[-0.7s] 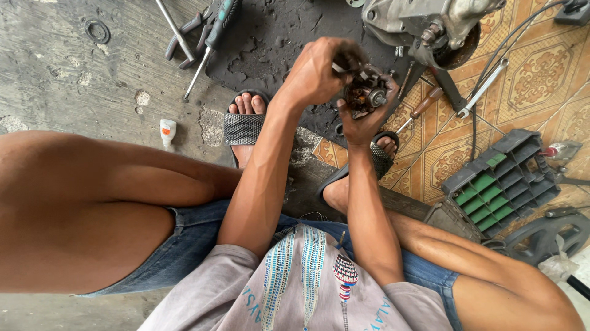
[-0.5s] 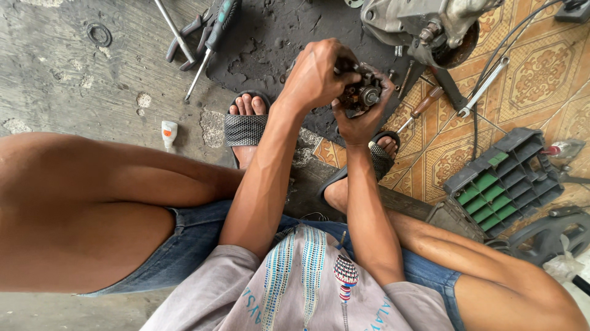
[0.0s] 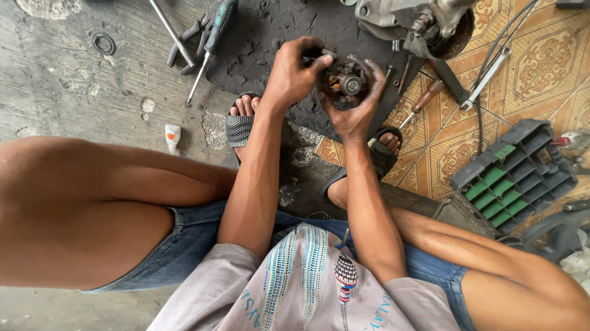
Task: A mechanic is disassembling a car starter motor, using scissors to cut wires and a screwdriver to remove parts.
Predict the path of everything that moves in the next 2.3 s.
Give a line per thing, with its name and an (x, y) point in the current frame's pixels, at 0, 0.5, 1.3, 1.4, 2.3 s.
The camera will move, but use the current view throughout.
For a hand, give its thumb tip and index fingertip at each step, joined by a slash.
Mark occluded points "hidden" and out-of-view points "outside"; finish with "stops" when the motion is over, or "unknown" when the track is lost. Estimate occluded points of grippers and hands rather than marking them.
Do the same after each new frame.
starter motor body with exposed armature: (347, 83) (336, 82) (338, 84) (341, 83) (475, 216)
black-handled scissors: hidden hidden (367, 113) (368, 113) (458, 198)
left hand: (335, 62)/(329, 53) (257, 58)/(258, 37) (364, 102)/(333, 52) (359, 98)/(339, 61) (517, 253)/(485, 177)
right hand: (323, 98)/(367, 69) (342, 114)/(365, 85) (355, 115)/(373, 109) (356, 117)/(370, 113) (473, 193)/(478, 175)

